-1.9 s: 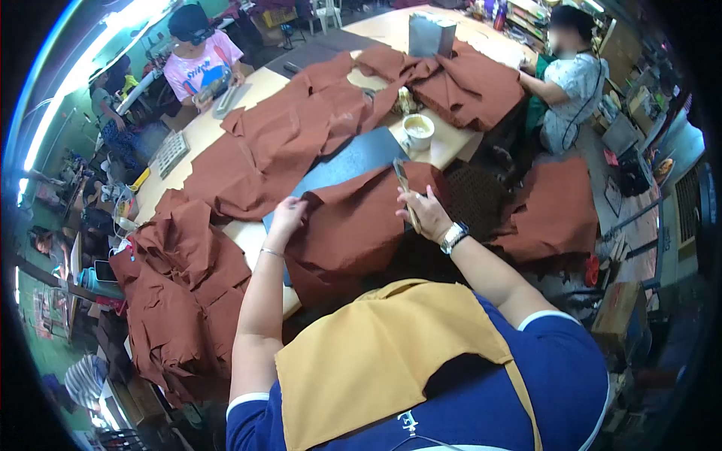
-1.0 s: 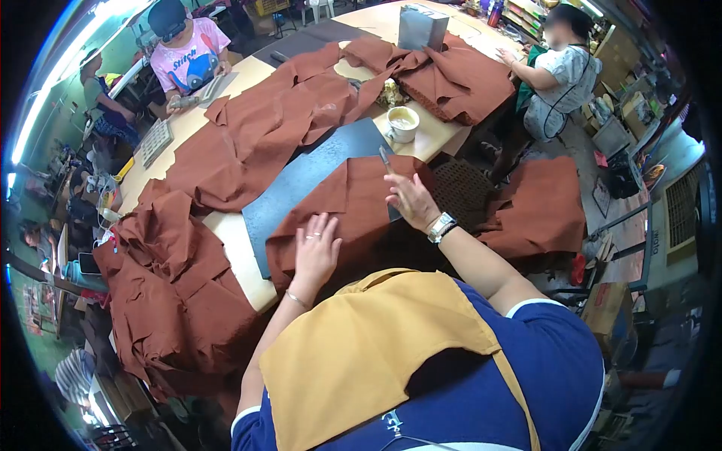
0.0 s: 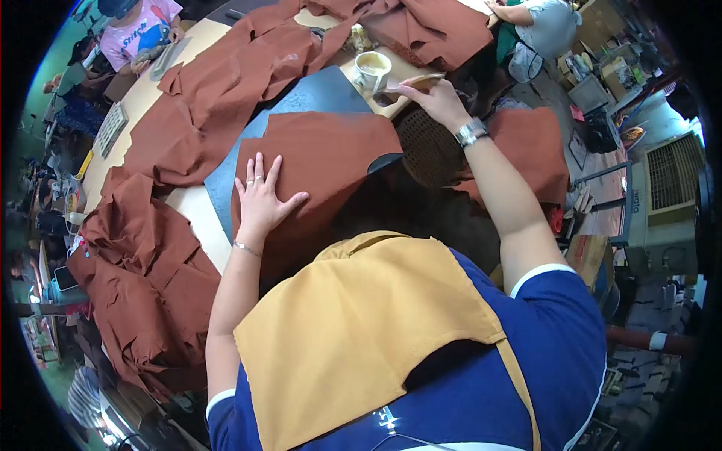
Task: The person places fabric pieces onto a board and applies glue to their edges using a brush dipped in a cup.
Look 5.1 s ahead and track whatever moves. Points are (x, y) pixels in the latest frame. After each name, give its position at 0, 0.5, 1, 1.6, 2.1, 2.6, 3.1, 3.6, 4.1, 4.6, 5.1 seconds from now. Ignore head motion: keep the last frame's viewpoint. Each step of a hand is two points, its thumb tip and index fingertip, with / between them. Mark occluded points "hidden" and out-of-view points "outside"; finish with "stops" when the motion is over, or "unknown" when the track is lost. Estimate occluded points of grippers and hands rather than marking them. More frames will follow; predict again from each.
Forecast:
wooden-handled glue brush: (411, 86) (414, 160) (425, 157) (424, 161) (417, 71) (406, 65) (387, 172) (399, 172) (347, 203) (347, 210) (306, 222)
rust-brown fabric piece: (312, 169) (318, 166) (324, 164) (331, 157) (315, 151) (304, 164) (309, 162) (306, 162) (303, 162) stops
right hand: (402, 92)/(403, 87) (415, 165)/(414, 157) (422, 162)/(422, 155) (426, 164)/(423, 156) (417, 74)/(419, 69) (397, 65)/(403, 62) (387, 178)/(386, 172) (393, 177)/(395, 170) (347, 207)/(345, 198) (347, 215)/(342, 205) (307, 228)/(301, 218)

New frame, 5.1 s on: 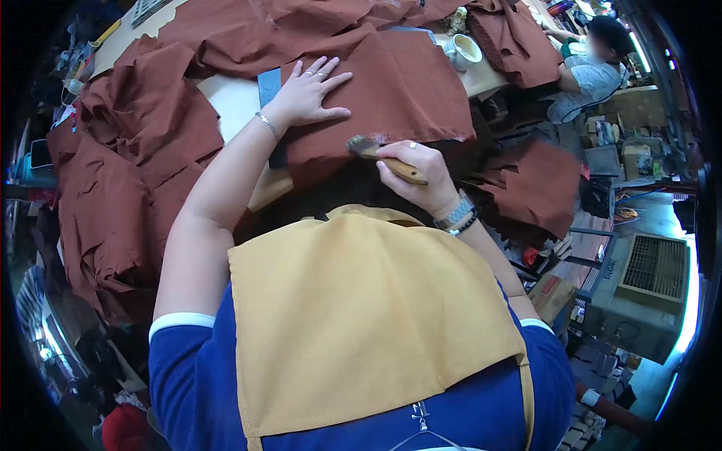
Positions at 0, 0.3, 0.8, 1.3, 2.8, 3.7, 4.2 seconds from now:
wooden-handled glue brush: (388, 161) (390, 155) (400, 158) (548, 181) (516, 141) (522, 149) (536, 105)
rust-brown fabric piece: (372, 99) (377, 95) (391, 94) (401, 45) outside stops
rust-brown fabric piece: hidden hidden hidden hidden (129, 108) (140, 90) (487, 48)
left hand: (346, 116)/(349, 73) (351, 110)/(357, 69) (341, 89)/(309, 53) outside (237, 137)/(220, 125) (144, 68)/(136, 63) outside
right hand: (385, 168)/(385, 155) (386, 161)/(384, 148) (398, 169)/(393, 160) (547, 181)/(546, 175) (517, 145)/(516, 135) (521, 151)/(519, 144) (487, 130)/(529, 103)

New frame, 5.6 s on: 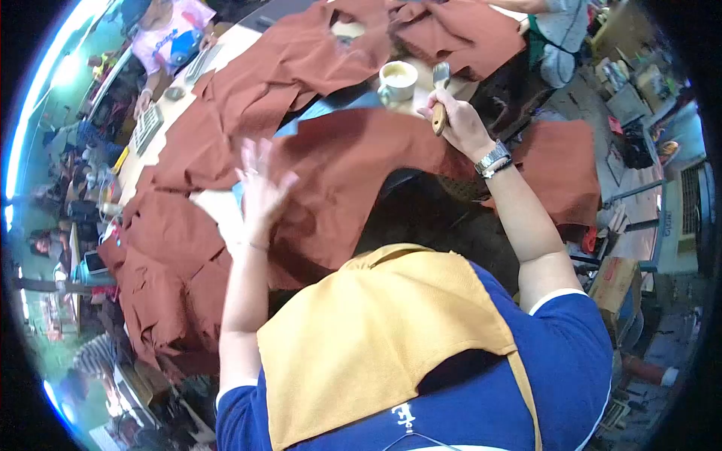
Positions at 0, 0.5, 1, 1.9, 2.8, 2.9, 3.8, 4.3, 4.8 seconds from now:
wooden-handled glue brush: (439, 99) (413, 53) (423, 83) (436, 176) (449, 175) (431, 174) (408, 191) (420, 190) (368, 211)
rust-brown fabric piece: (333, 180) (329, 168) (331, 172) (334, 178) (338, 172) (337, 167) (343, 157) (337, 158) (331, 159)
left hand: (294, 176)/(264, 140) (321, 202)/(285, 169) unknown
right hand: (421, 112)/(433, 103) (401, 61)/(410, 56) (419, 90)/(420, 82) (431, 181)/(433, 173) (449, 179)/(450, 172) (426, 180)/(426, 172) (404, 200)/(407, 191) (416, 194)/(415, 186) (367, 216)/(366, 207)

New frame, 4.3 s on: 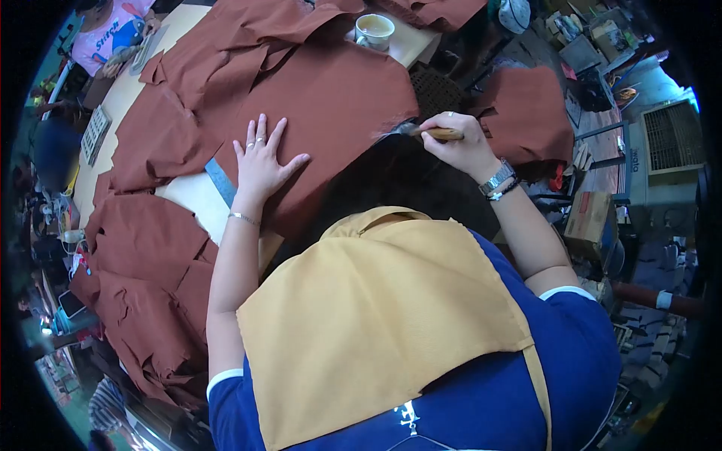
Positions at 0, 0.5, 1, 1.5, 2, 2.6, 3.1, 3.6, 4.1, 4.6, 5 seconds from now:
wooden-handled glue brush: (429, 132) (382, 158) outside (405, 25) (372, 152) (355, 176) (368, 172) (340, 181) (465, 117) (520, 102) (521, 102)
rust-brown fabric piece: (326, 111) (318, 113) (310, 116) (308, 117) (310, 123) (309, 122) (309, 122) (311, 121) (293, 118) outside (240, 13)
right hand: (425, 136)/(423, 128) (381, 164)/(379, 155) (388, 1)/(393, 0) (402, 26)/(406, 21) (372, 159)/(368, 149) (359, 183)/(354, 171) (363, 181)/(356, 170) (345, 189)/(335, 179) (465, 121)/(459, 112) (520, 104)/(516, 96) (521, 102)/(518, 96)

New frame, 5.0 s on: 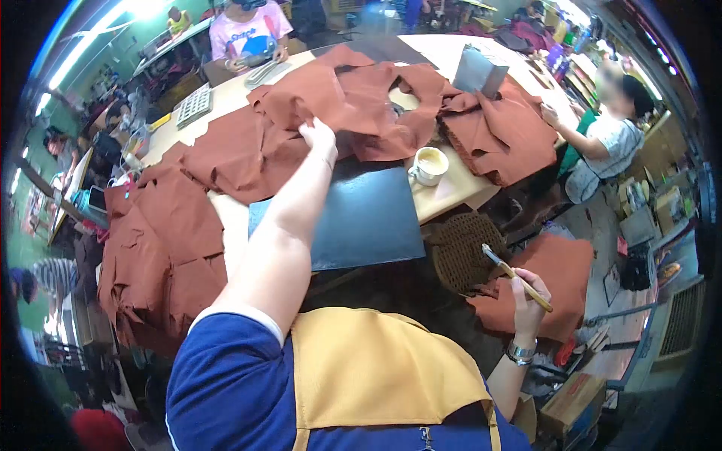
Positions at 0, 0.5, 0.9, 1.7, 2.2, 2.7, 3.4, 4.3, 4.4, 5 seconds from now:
wooden-handled glue brush: (517, 277) (492, 247) (457, 237) (457, 265) (500, 262) (523, 249) (376, 191) (537, 278) (536, 274) (331, 191)
rust-brown fabric piece: (180, 225) (180, 225) (180, 225) (187, 211) (242, 139) (292, 247) (308, 239) (355, 267) (350, 260) (317, 259)
left hand: (315, 115)/(311, 118) (263, 222)/(258, 215) (207, 246)/(201, 240) (160, 178)/(152, 183) (213, 47)/(212, 32) (235, 230)/(234, 209) (301, 285)/(295, 253) (316, 267)/(308, 235) (320, 274)/(316, 241) (315, 289)/(318, 254)
right hand: (516, 278)/(517, 271) (494, 249)/(491, 242) (457, 239)/(455, 229) (455, 266)/(457, 258) (499, 261)/(503, 252) (518, 244)/(519, 228) (365, 207)/(368, 196) (518, 271)/(527, 267) (515, 266)/(528, 263) (321, 219)/(328, 197)

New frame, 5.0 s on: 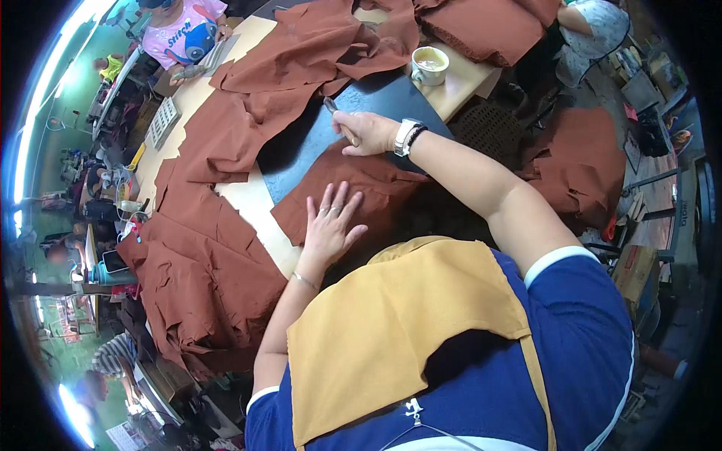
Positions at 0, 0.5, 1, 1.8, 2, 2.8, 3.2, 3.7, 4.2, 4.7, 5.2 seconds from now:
wooden-handled glue brush: (342, 122) (448, 116) (514, 67) (458, 61) (456, 88) (463, 166) (461, 162) (472, 160) (454, 172) (445, 177) (428, 188)
rust-brown fabric piece: (355, 197) (404, 182) (390, 172) (367, 170) (366, 166) (371, 161) (374, 159) (377, 150) (379, 146) (371, 146) (363, 146)
left hand: (366, 228)/(355, 192) (392, 173)/(368, 136) (375, 189)/(359, 149) (372, 186)/(349, 152) (379, 183)/(355, 146) unknown
right hand: (344, 155)/(340, 130) (448, 155)/(454, 128) (504, 61)/(500, 50) (458, 66)/(459, 58) (449, 94)/(450, 88) (461, 170)/(461, 160) (459, 168)/(460, 159) (467, 167)/(467, 159) (452, 182)/(449, 170) (447, 185)/(445, 174) (427, 194)/(424, 184)

